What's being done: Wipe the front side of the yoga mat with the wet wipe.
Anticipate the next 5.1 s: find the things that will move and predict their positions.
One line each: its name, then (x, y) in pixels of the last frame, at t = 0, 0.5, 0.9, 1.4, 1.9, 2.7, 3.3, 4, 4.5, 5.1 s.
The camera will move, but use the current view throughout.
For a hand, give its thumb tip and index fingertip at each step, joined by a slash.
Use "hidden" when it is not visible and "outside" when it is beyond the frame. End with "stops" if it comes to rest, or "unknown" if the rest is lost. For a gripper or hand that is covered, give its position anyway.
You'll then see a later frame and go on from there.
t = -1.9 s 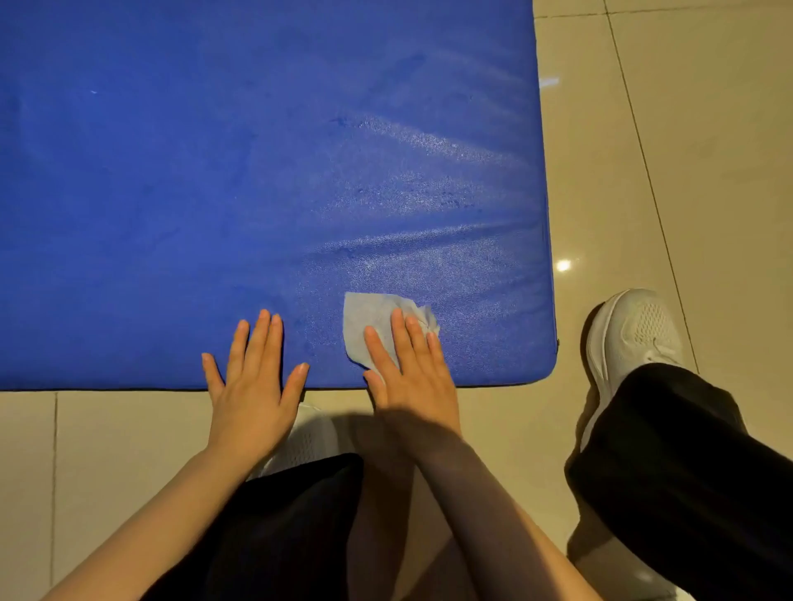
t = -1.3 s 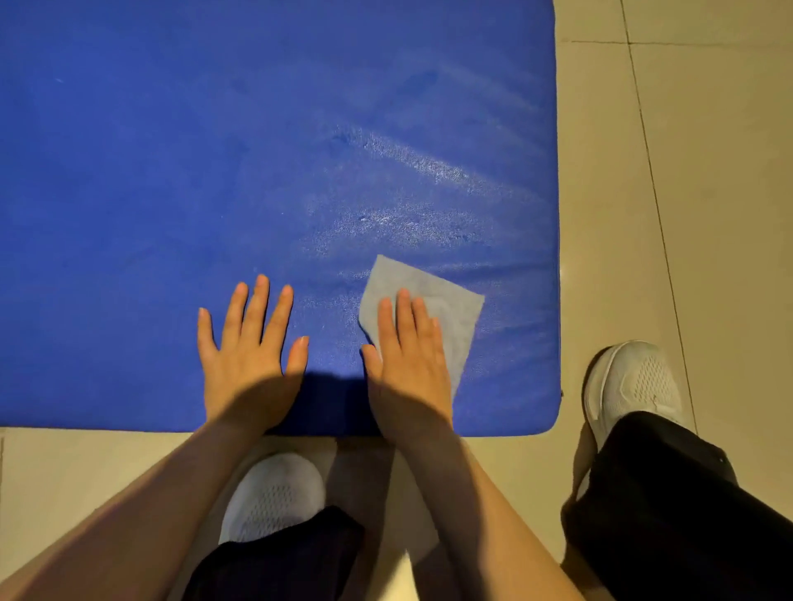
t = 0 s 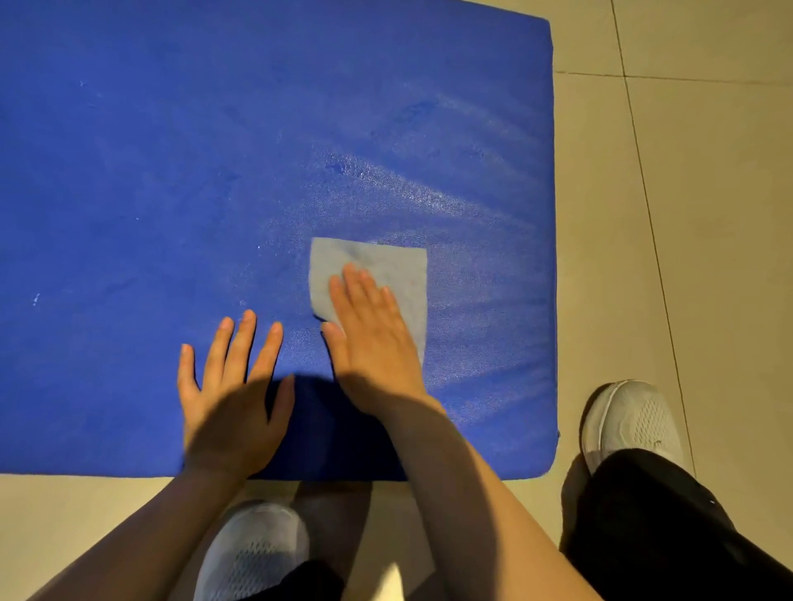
white wet wipe: (370, 292) (455, 352) (524, 421) (426, 434) (463, 362) (428, 237) (423, 169) (451, 114) (419, 62) (415, 27)
left hand: (283, 366)/(266, 324) (280, 366)/(270, 322) (297, 367)/(270, 318) (303, 386)/(283, 323) (300, 389)/(278, 323) (317, 217)/(298, 171) (309, 209)/(295, 179) (307, 192)/(293, 179) (307, 198)/(291, 184) (305, 187)/(289, 178)
right hand: (327, 322)/(334, 276) (401, 372)/(428, 335) (504, 440)/(536, 404) (382, 466)/(403, 423) (405, 375)/(430, 338) (380, 256)/(398, 221) (375, 185)/(390, 157) (413, 111)/(430, 86) (378, 75)/(387, 45) (373, 36)/(383, 3)

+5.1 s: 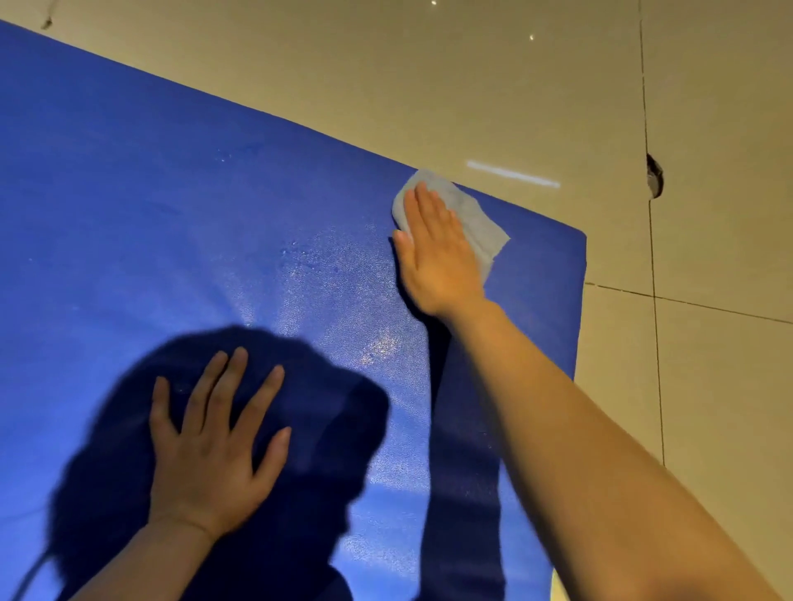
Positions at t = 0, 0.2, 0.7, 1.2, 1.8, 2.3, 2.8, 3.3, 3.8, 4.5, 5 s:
white wet wipe: (447, 227) (556, 264) (447, 228) (457, 278) (465, 344) (545, 417) (548, 533) outside outside outside outside
left hand: (286, 412)/(273, 371) (286, 413)/(274, 370) (284, 412)/(272, 368) (281, 413)/(269, 365) (282, 421)/(274, 366) (282, 422)/(273, 364) (249, 576)/(258, 493) outside outside outside outside
right hand: (401, 230)/(418, 192) (551, 233)/(578, 215) (399, 238)/(413, 201) (403, 284)/(429, 244) (412, 352)/(440, 306) (513, 436)/(547, 394) (527, 539)/(561, 496) outside/(350, 571) outside outside outside

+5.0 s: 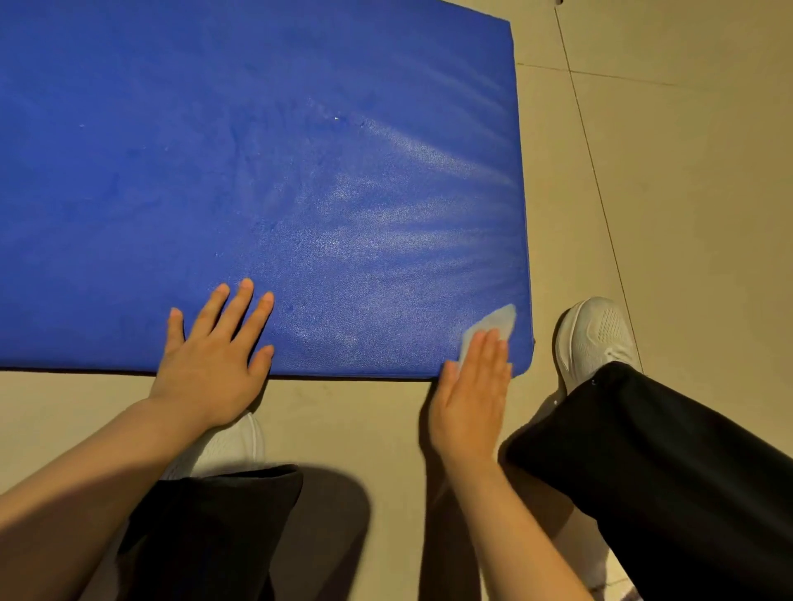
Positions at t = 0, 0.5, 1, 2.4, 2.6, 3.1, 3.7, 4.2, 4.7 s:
white wet wipe: (487, 341) (500, 305) (395, 324) (387, 266) (294, 279) (383, 266) (331, 270) (250, 299) (281, 179)
left hand: (267, 346)/(261, 302) (268, 341)/(258, 293) (198, 311)/(158, 264) (133, 308)/(78, 259) (127, 306)/(77, 261) (136, 316)/(85, 260) (157, 345)/(85, 258) (156, 347)/(81, 259) (147, 337)/(68, 264)
right hand: (453, 358)/(483, 337) (488, 301)/(523, 285) (356, 330)/(379, 300) (351, 257)/(380, 236) (231, 296)/(257, 265) (344, 257)/(368, 231) (293, 280)/(302, 258) (207, 337)/(198, 311) (220, 199)/(234, 174)

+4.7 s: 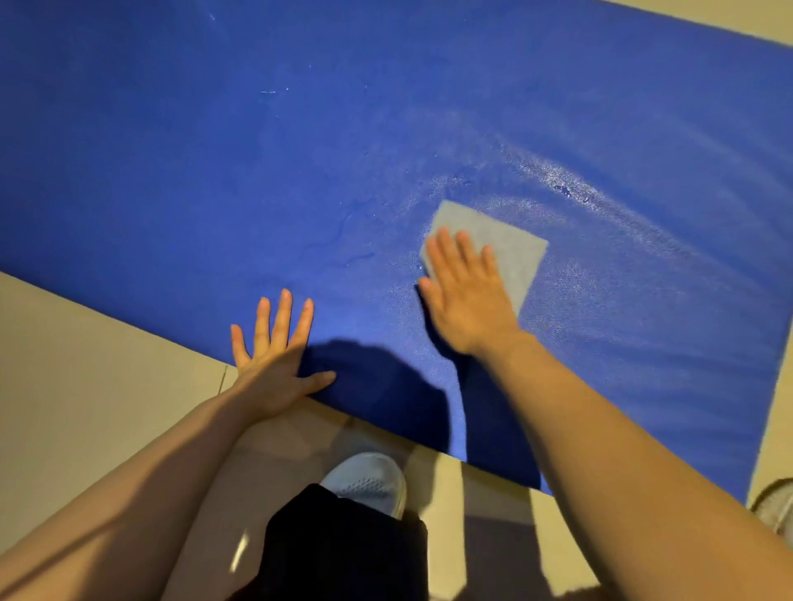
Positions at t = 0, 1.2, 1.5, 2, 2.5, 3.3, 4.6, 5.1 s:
white wet wipe: (483, 258) (531, 405) (437, 367) (508, 292) (533, 174) (592, 205) (530, 32) (671, 43)
left hand: (333, 372)/(295, 302) (324, 365)/(314, 304) (337, 353)/(312, 304) (347, 238)/(329, 196) (381, 225)/(335, 197) (395, 225)/(338, 196) (393, 189)/(338, 177) (396, 217)/(333, 182)
right hand: (425, 276)/(437, 236) (486, 415)/(499, 379) (395, 398)/(395, 369) (448, 314)/(462, 280) (500, 176)/(504, 146) (539, 202)/(562, 180) (495, 15)/outside (619, 24)/(647, 4)

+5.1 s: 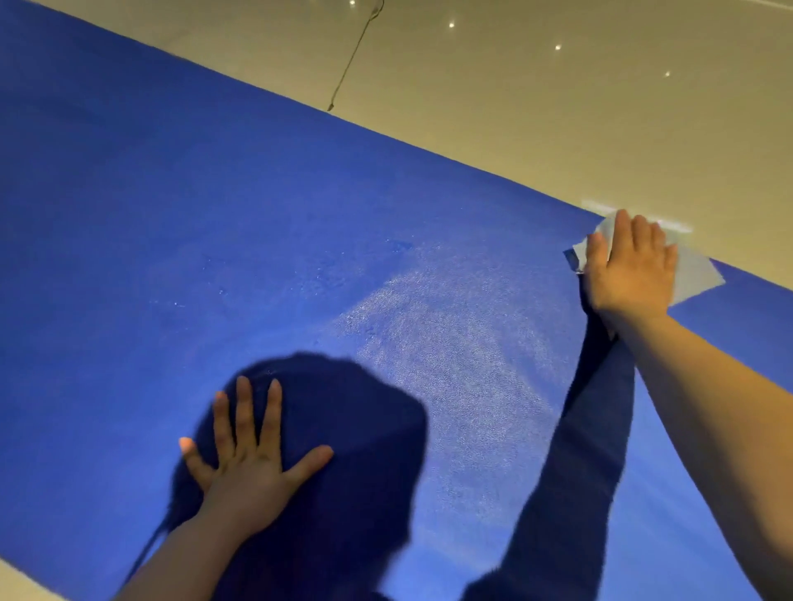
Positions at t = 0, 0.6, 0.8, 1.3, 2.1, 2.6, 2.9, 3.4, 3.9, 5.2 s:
white wet wipe: (644, 263) (600, 272) (656, 306) (528, 345) (572, 451) (374, 483) (546, 529) (312, 600) outside outside
left hand: (336, 443)/(270, 382) (332, 451)/(278, 386) (331, 448)/(277, 382) (327, 453)/(273, 386) (280, 478)/(269, 417) (247, 536)/(245, 478) (224, 583)/(224, 515) outside/(210, 578) outside/(219, 578) outside
right hand: (592, 237)/(620, 215) (550, 266)/(575, 228) (608, 287)/(652, 269) (482, 348)/(517, 302) (512, 460)/(551, 395) (299, 542)/(317, 460) (472, 532)/(515, 461) outside/(275, 571) outside outside

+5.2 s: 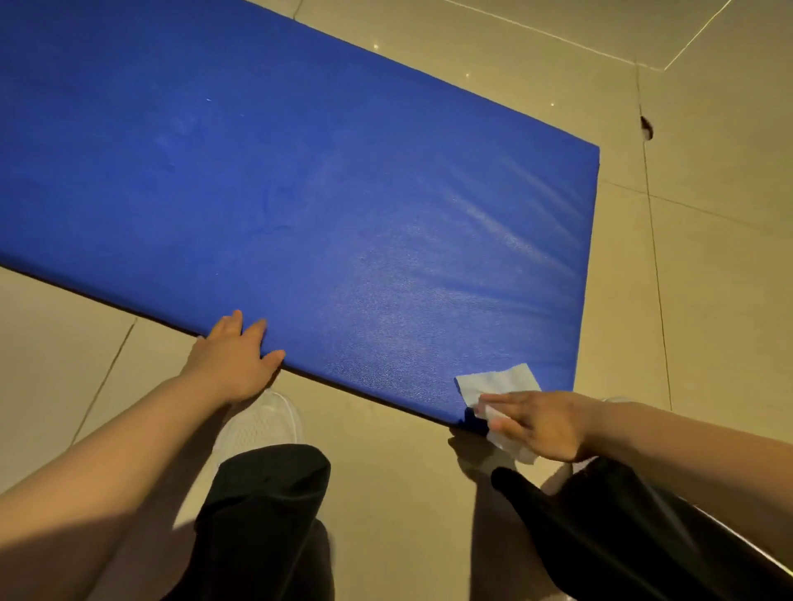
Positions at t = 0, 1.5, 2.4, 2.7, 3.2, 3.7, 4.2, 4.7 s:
white wet wipe: (502, 403) (471, 373) (443, 362) (434, 362) (509, 375) (493, 349) (533, 380) (421, 340)
left hand: (281, 346)/(262, 309) (447, 376)/(455, 355) (379, 387)/(388, 336) (350, 383)/(357, 339) (345, 386)/(351, 342) (346, 390)/(353, 342) (353, 382)/(351, 344) (346, 377)/(348, 350)
right hand: (479, 415)/(473, 408) (491, 371)/(501, 340) (475, 352)/(482, 320) (418, 335)/(456, 322) (497, 361)/(535, 335) (453, 355)/(471, 327) (513, 391)/(533, 378) (405, 336)/(403, 319)

